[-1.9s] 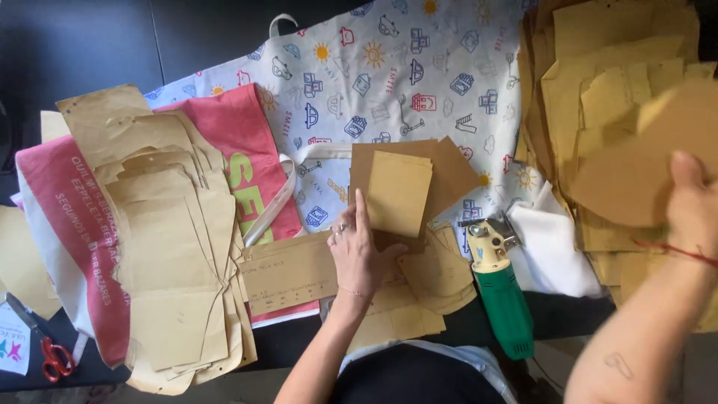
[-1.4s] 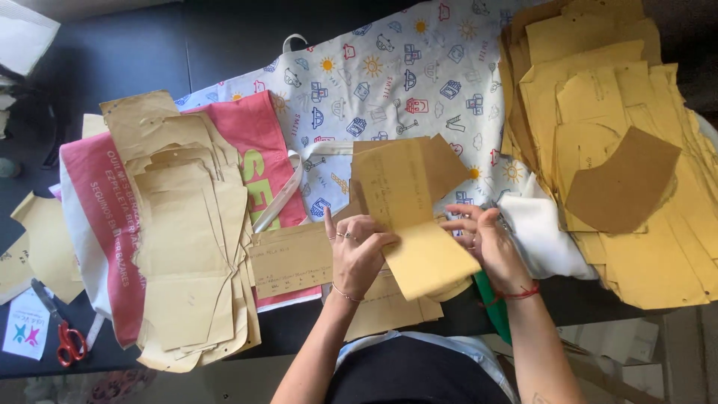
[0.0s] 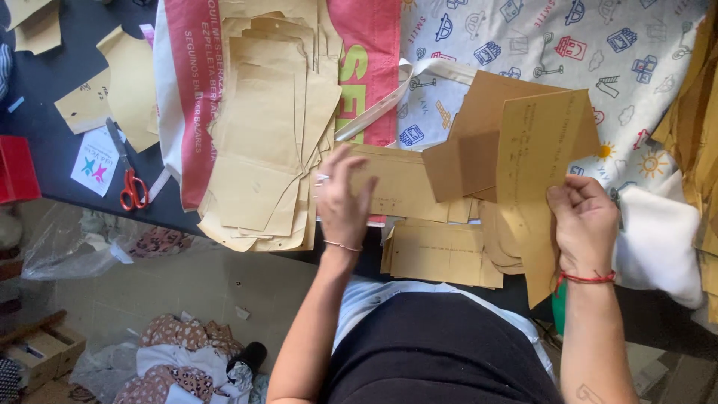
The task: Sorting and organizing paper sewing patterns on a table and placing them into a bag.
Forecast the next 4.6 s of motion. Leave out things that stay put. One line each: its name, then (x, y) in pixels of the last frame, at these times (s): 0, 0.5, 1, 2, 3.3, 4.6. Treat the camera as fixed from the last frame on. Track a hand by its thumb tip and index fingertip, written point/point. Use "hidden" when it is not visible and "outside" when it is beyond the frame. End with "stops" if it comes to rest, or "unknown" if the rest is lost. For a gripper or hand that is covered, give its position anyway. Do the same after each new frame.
folded yellow pattern strip: (536, 185) (527, 183) (526, 183) (359, 172) hidden hidden
small stack of rectangular patterns with handwritten notes: (401, 183) (387, 186) (389, 188) (376, 225) (397, 180) (397, 180)
angular brown pattern pieces: (480, 137) (480, 137) (480, 137) (480, 137) (531, 135) outside
left hand: (380, 186)/(366, 168) (349, 192)/(338, 176) (360, 203)/(343, 187) (350, 230)/(346, 239) (368, 184)/(369, 174) (521, 144)/(510, 105)
right hand: (553, 189)/(562, 181) (550, 186)/(561, 173) (549, 184)/(558, 173) (371, 103)/(354, 107) (553, 122)/(580, 134) outside

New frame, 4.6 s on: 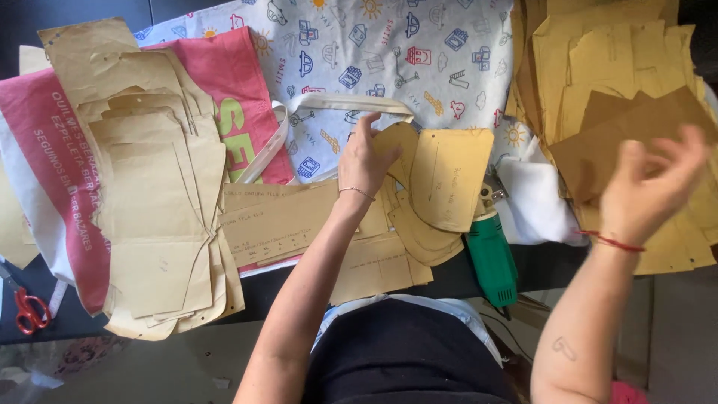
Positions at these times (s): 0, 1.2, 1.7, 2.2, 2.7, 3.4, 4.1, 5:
small stack of rectangular patterns with handwritten notes: (280, 220) (280, 220) (248, 235) (268, 223) (281, 226) (278, 231) (276, 236) (363, 92)
large stack of cream paper patterns: (151, 189) (151, 189) (156, 188) (153, 186) outside (108, 184) outside outside
pink tote bag: (62, 174) (62, 174) (62, 174) (62, 174) (62, 174) (62, 174) (62, 174) (140, 172)
left hand: (399, 149)/(378, 117) (289, 220)/(285, 204) (134, 245)/(99, 243) (155, 229)/(139, 218) outside (122, 222)/(104, 221) outside (214, 200)/(210, 205)
right hand: (637, 146)/(687, 128) (490, 160)/(493, 154) (262, 233)/(257, 194) (279, 229)/(276, 190) (300, 218)/(292, 197) (293, 221)/(286, 199) (292, 231)/(284, 204) (329, 134)/(328, 116)

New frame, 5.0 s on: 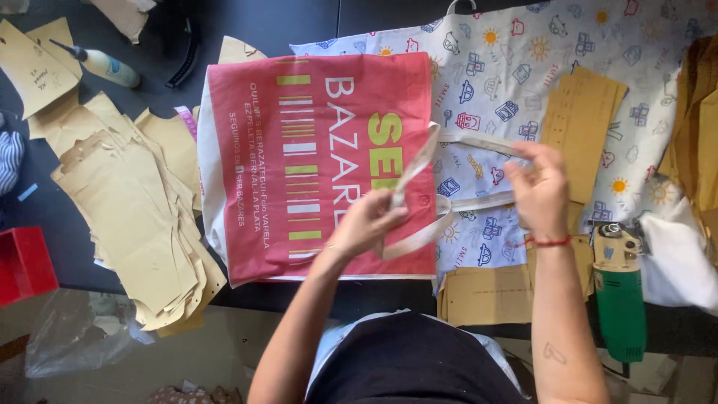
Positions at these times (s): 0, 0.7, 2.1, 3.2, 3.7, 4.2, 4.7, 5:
pink tote bag: (323, 168) (320, 160) (337, 173) (318, 188) (393, 205) (216, 198) (265, 203) (264, 202)
long brown paper strip: hidden hidden (310, 149) hidden hidden (509, 173) (511, 126) (512, 121)
bundle of yellow pattern strips: hidden hidden hidden hidden hidden (469, 111) (478, 93) (478, 93)
left hand: (399, 208)/(391, 211) (348, 200)/(330, 195) (319, 124)/(277, 190) (250, 143)/(234, 193) (260, 151)/(229, 139) (60, 162)/(55, 141) (406, 175)/(364, 150) (393, 210)/(381, 192)
right hand: (512, 167)/(520, 151) (354, 265)/(347, 259) (301, 147)/(308, 142) (329, 187)/(334, 181) (365, 184)/(369, 179) (478, 174)/(484, 168) (519, 103)/(556, 78) (479, 173)/(477, 160)

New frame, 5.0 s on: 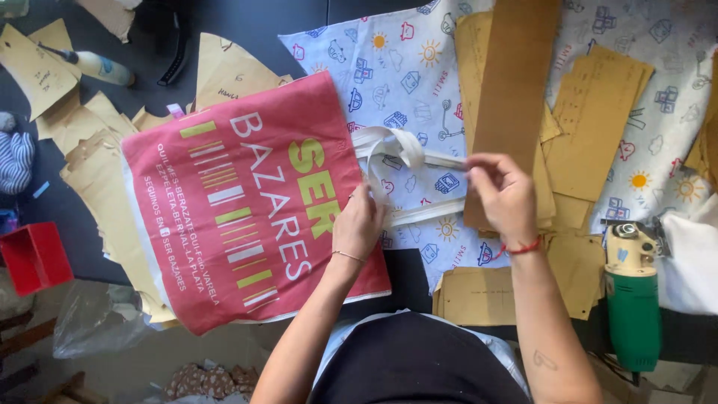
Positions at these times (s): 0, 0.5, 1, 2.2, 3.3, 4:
pink tote bag: (256, 202) (252, 203) (214, 302) (306, 238) stops
long brown paper strip: (514, 101) (514, 101) (514, 101) (521, 100) (371, 44) (371, 44)
long yellow pattern strip: hidden hidden hidden hidden (480, 121) (427, 109)
left hand: (386, 208)/(373, 191) outside outside (521, 187)/(485, 139) (464, 167)/(439, 127) (491, 187)/(477, 158)
right hand: (476, 170)/(472, 156) (352, 285)/(332, 266) (271, 369)/(241, 366) (488, 193)/(543, 143) (480, 235)/(472, 208) (529, 194)/(535, 166)

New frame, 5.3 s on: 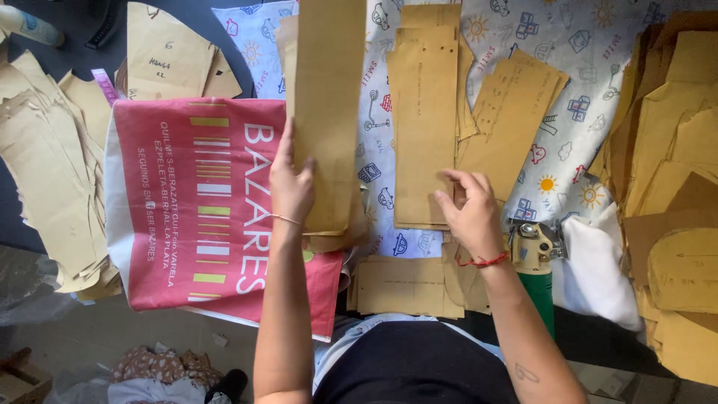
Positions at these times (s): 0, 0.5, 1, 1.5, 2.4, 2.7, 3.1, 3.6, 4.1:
long wide yellow pattern strip: (328, 112) (301, 137) stops
yellow pattern strip with punched holes: (426, 132) (422, 128) (379, 124) (364, 129) (432, 290) (442, 294) (453, 294) (288, 216) (233, 231)
left hand: (312, 167)/(291, 120) (426, 188)/(409, 160) (361, 169)/(358, 145) (345, 169)/(338, 145) (389, 266)/(401, 254) (433, 264)/(440, 230) (400, 309)/(418, 272) (265, 253)/(255, 229) (339, 211)/(343, 196)
right hand: (435, 197)/(440, 176) (436, 200)/(448, 166) (433, 201)/(438, 177) (437, 201)/(441, 177) (502, 289)/(498, 280) (525, 286)/(508, 282) (571, 267)/(543, 257) (482, 241)/(492, 217) (457, 220)/(467, 190)

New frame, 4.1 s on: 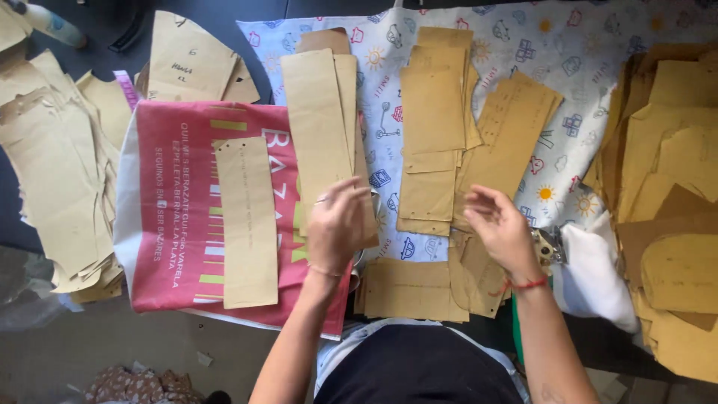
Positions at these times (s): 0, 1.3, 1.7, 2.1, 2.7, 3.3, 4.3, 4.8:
short rectangular yellow pattern card: (427, 195) (432, 123) (455, 138) (480, 159) (456, 234) (413, 286) stops
labelled yellow waistband pattern: (433, 110) (433, 110) (433, 110) (433, 110) (433, 110) (433, 110) (434, 115) (479, 166)
left hand: (357, 200)/(363, 186) (404, 157)/(410, 146) (417, 182)/(424, 174) (420, 232)/(423, 223) (374, 278)/(387, 257) (364, 263)/(376, 252) (435, 168)/(427, 141) (412, 175)/(412, 191)
right hand: (468, 212)/(477, 185) (438, 168)/(430, 151) (478, 167)/(483, 163) (495, 171)/(498, 170) (479, 224)/(479, 221) (418, 257)/(410, 255) (460, 173)/(467, 152) (555, 169)/(540, 162)

